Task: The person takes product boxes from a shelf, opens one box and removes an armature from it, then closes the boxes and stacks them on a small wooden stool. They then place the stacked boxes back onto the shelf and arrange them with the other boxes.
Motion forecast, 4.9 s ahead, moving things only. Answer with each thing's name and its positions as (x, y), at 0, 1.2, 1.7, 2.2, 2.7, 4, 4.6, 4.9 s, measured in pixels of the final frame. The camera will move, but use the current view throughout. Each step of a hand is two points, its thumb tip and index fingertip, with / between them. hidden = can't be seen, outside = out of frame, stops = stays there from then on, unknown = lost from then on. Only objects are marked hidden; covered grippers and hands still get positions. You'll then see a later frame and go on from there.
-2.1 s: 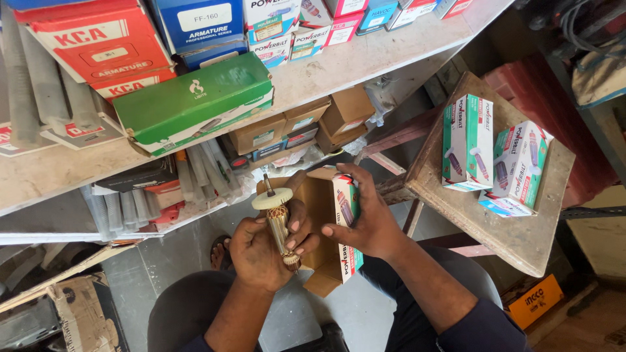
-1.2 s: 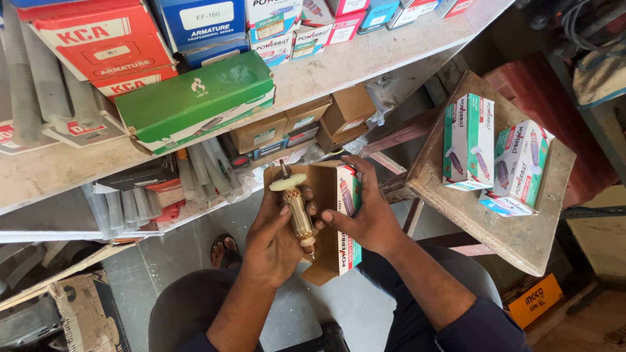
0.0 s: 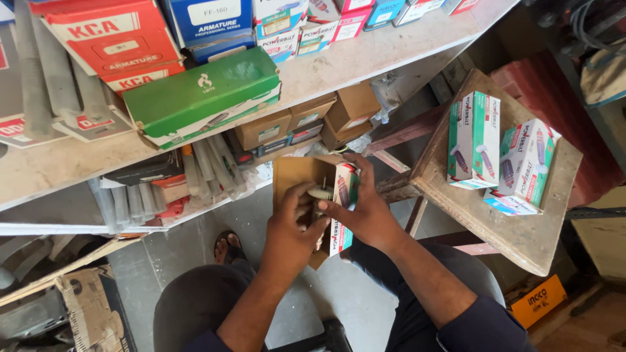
copper-wound armature: (319, 203) (348, 176) (324, 194) hidden hidden hidden hidden hidden
green and white Powerbilt box: (325, 207) (353, 164) (320, 188) (332, 187) (327, 195) (312, 195) (318, 212) (316, 207)
left hand: (327, 218)/(312, 183) (308, 209)/(276, 182) (295, 202)/(295, 190) (291, 217)/(301, 185) (292, 200)/(292, 184) (284, 196)/(277, 169) (323, 211)/(291, 167) (324, 214)/(294, 166)
right hand: (321, 206)/(345, 156) (378, 164)/(388, 137) (383, 158)/(359, 153) (394, 158)/(351, 164) (387, 169)/(353, 169) (371, 215)/(338, 190) (327, 236)/(335, 170) (327, 237)/(337, 168)

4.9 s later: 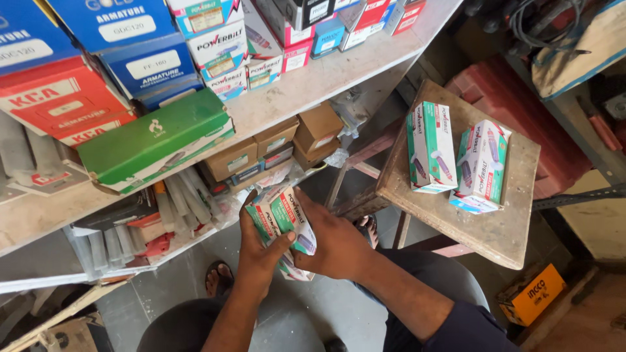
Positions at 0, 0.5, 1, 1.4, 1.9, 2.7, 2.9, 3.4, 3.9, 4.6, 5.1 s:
green and white Powerbilt box: (284, 229) (280, 233) (286, 228) (278, 226) (272, 226) (276, 227) (261, 224) (276, 177) (283, 81) (261, 30) (261, 35)
left hand: (291, 235)/(260, 191) (279, 235)/(257, 191) (252, 244)/(248, 194) (264, 237)/(245, 190) (274, 230)/(248, 190) (273, 227)/(251, 195) (242, 226)/(228, 193) (220, 228)/(234, 184) (229, 226)/(250, 194) (243, 225)/(256, 198) (268, 227)/(275, 201)
right hand: (298, 257)/(300, 189) (316, 248)/(300, 195) (339, 221)/(309, 205) (310, 249)/(294, 207) (306, 245)/(291, 200) (288, 262)/(281, 210) (292, 252)/(297, 201) (307, 223)/(292, 196) (307, 134)/(299, 114) (267, 100)/(265, 61) (368, 119)/(389, 82)

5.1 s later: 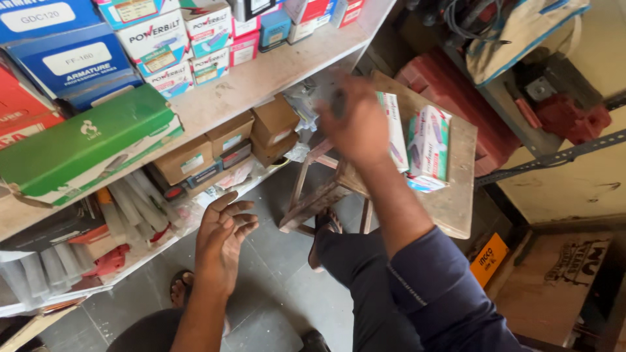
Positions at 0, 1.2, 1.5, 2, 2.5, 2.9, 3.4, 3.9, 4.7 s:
green and white Powerbilt box: (394, 132) (374, 134) (371, 134) (225, 217) (169, 204) (256, 118) (216, 7) outside (216, 14)
left hand: (230, 222)/(235, 195) (255, 225)/(260, 201) (256, 225)/(259, 201) (213, 212)/(224, 197) (157, 222)/(184, 193) (192, 233)/(221, 187) (220, 236)/(241, 199) (223, 235)/(239, 203) (230, 248)/(236, 224)
right hand: (320, 107)/(336, 71) (356, 150)/(391, 97) (355, 148)/(387, 97) (232, 219)/(237, 188) (194, 254)/(175, 186) (312, 116)/(296, 84) (230, 58)/(248, 2) (196, 60)/(232, 27) (191, 72)/(262, 29)

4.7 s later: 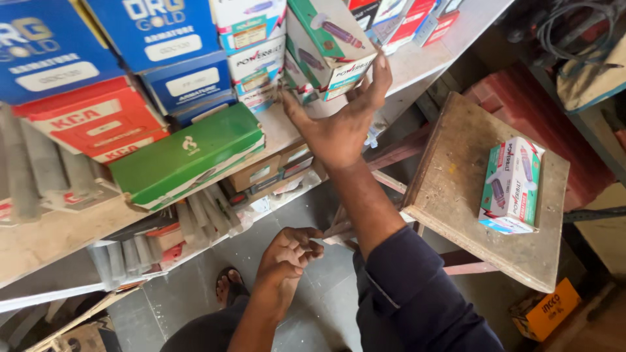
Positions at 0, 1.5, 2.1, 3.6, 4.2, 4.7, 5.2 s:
green and white Powerbilt box: (298, 78) (477, 179) (452, 179) (472, 175) stops
green and white Powerbilt box: (331, 47) (519, 197) (508, 208) stops
green and white Powerbilt box: (298, 84) (298, 84) (298, 84) (300, 74) (312, 99) (377, 175) (380, 175)
left hand: (297, 270)/(303, 245) (473, 183)/(460, 155) (440, 213)/(427, 161) (274, 170)/(274, 162) (280, 172)/(285, 165) (370, 191)/(361, 161) (390, 199)/(359, 153)
right hand: (287, 97)/(372, 60) (484, 245)/(514, 221) (468, 251)/(506, 202) (281, 103)/(296, 71) (307, 136)/(338, 96) (373, 252)/(415, 166) (385, 219)/(401, 171)

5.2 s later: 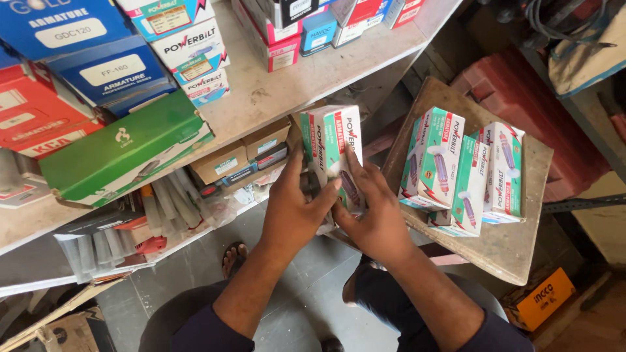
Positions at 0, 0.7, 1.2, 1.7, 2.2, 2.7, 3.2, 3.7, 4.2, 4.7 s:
green and white Powerbilt box: (334, 159) (318, 157) (326, 153) (334, 174) (340, 169) (332, 190) (288, 209) (298, 205) (310, 194) (299, 190)
copper-wound armature: hidden (297, 153) (316, 153) (326, 185) (324, 179) (320, 191) (292, 217) (298, 214) (300, 199) (301, 203)
left hand: (338, 183)/(308, 136) (290, 165)/(266, 133) (332, 186)/(277, 134) (298, 165)/(292, 141) (278, 158)/(269, 128) (281, 174)/(283, 146) (271, 193)/(260, 178) (272, 200)/(254, 172) (250, 161)/(251, 149) (249, 161)/(264, 159)
right hand: (338, 204)/(350, 154) (373, 183)/(365, 156) (356, 177)/(380, 138) (355, 195)/(380, 146) (364, 190)/(401, 143) (353, 196)/(370, 162) (323, 226)/(323, 198) (327, 216)/(329, 193) (344, 205)/(348, 186) (324, 212)/(340, 173)

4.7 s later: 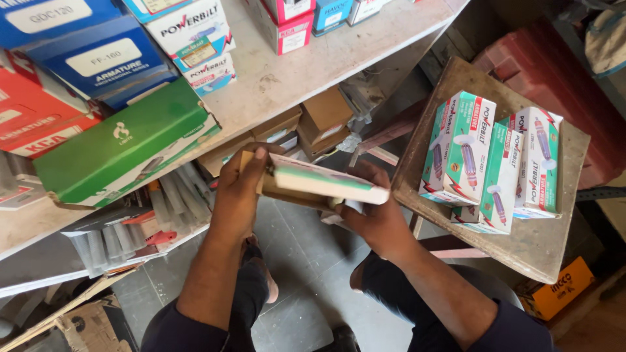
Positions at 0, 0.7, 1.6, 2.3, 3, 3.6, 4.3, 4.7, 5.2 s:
green and white Powerbilt box: (313, 182) (311, 186) (320, 187) (315, 208) (308, 209) (311, 202) (326, 204) (331, 198) (597, 108)
left hand: (260, 153)/(276, 150) (254, 153)/(273, 149) (287, 178)/(288, 145) (292, 175)/(296, 158) (296, 178)/(297, 153) (302, 184)/(299, 146) (312, 191)/(312, 145) (307, 188)/(304, 141) (197, 150)/(157, 110)
right hand: (341, 205)/(357, 164) (352, 216)/(360, 165) (366, 189)/(353, 180) (329, 249)/(320, 192) (330, 235)/(312, 194) (337, 232)/(322, 184) (347, 232)/(338, 180) (336, 259)/(334, 183) (550, 185)/(605, 127)

